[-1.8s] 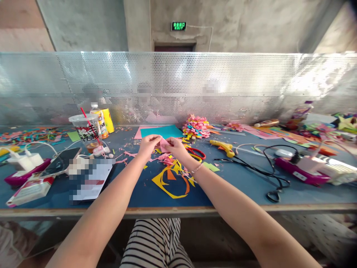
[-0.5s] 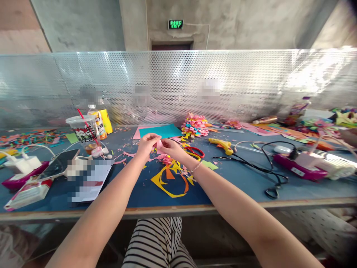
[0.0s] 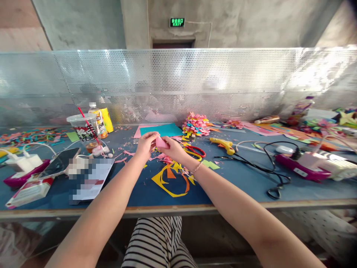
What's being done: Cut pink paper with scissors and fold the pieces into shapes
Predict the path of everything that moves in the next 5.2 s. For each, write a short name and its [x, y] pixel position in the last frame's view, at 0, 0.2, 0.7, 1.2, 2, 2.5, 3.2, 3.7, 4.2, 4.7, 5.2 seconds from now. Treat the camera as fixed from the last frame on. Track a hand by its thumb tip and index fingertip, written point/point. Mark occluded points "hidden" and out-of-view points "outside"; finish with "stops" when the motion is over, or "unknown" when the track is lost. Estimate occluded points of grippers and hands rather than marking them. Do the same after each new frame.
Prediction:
small pink paper sheet: [161, 142] [161, 142] [159, 144] [159, 143] [163, 140] [168, 146] [168, 148] [167, 148] [166, 151] stops
left hand: [159, 134]/[157, 133] [158, 133]/[157, 133] [157, 133]/[156, 132] [157, 133]/[155, 132] [163, 137]/[161, 136] [169, 142]/[168, 142] [169, 144]/[169, 142] [169, 143]/[168, 142] [165, 139]/[165, 140] [165, 139]/[164, 141] [162, 137]/[160, 142]
right hand: [159, 148]/[159, 142] [159, 148]/[159, 144] [160, 143]/[159, 145] [159, 145]/[160, 148] [163, 141]/[163, 144] [167, 136]/[167, 139] [168, 137]/[169, 138] [167, 137]/[168, 139] [165, 141]/[166, 143] [164, 142]/[164, 146] [163, 142]/[163, 145]

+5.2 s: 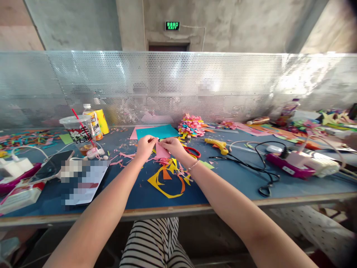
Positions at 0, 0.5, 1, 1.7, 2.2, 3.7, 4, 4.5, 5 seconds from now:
small pink paper sheet: [161, 150] [161, 149] [159, 147] [159, 139] [157, 136] [160, 139] [159, 139] [156, 137] [150, 134]
yellow-handled scissors: hidden hidden hidden [169, 150] [169, 150] [169, 150] [169, 150] [169, 150] [178, 153]
left hand: [158, 138]/[156, 143] [161, 139]/[159, 141] [157, 137]/[155, 138] [151, 133]/[150, 137] [157, 139]/[155, 141] [155, 135]/[156, 139] [151, 133]/[155, 138] [159, 139]/[156, 141] [156, 138]/[152, 137]
right hand: [159, 144]/[159, 147] [160, 142]/[160, 146] [159, 142]/[161, 147] [164, 138]/[165, 142] [164, 139]/[162, 133] [162, 140]/[167, 143] [162, 139]/[169, 143] [174, 139]/[175, 141] [185, 156]/[184, 151]

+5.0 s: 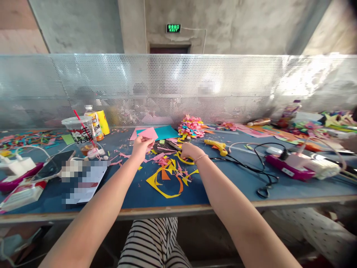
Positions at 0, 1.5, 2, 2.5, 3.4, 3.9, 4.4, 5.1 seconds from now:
yellow-handled scissors: [177, 153] [162, 146] stops
left hand: [155, 139]/[151, 138] [150, 133]/[149, 135] [150, 134]/[149, 135] [149, 133]/[148, 135] [150, 134]/[150, 136] [151, 135]/[150, 136] [150, 135]/[150, 136] [153, 137]/[152, 139]
right hand: [184, 157]/[183, 152] [156, 146]/[158, 149] [156, 145]/[160, 150] [156, 145]/[159, 151] [157, 143]/[161, 154] stops

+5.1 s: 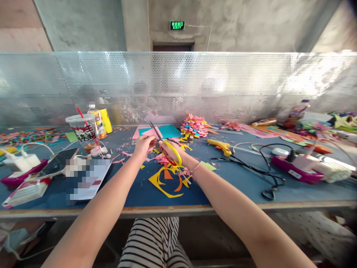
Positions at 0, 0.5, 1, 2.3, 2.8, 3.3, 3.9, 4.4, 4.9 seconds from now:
right hand: [159, 142]/[164, 151] [161, 141]/[164, 149] [164, 139]/[166, 141] [164, 142]/[166, 139] [160, 145]/[163, 149] stops

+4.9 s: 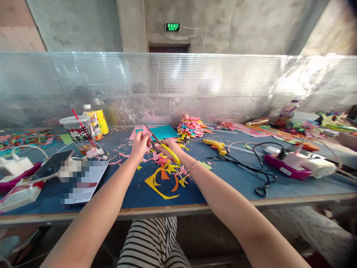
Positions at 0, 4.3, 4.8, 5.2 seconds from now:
yellow-handled scissors: [162, 146] [171, 154] stops

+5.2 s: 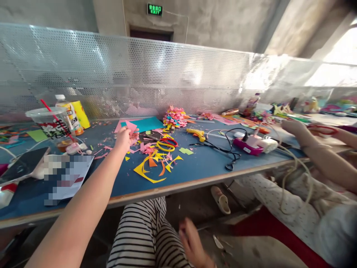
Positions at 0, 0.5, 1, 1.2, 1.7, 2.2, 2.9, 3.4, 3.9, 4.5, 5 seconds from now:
small pink paper sheet: [131, 128] [133, 128] [139, 133] [141, 132] [143, 132] [143, 131] [144, 131] [146, 133] [145, 131] [145, 132] [148, 133]
left hand: [132, 132]/[133, 127] [135, 132]/[135, 130] [140, 134]/[138, 133] [142, 133]/[140, 133] [142, 131]/[142, 131] [146, 134]/[145, 130] [143, 134]/[142, 130] [139, 133]/[142, 131] [145, 133]/[142, 128] [146, 133]/[143, 131] [149, 133]/[145, 131]

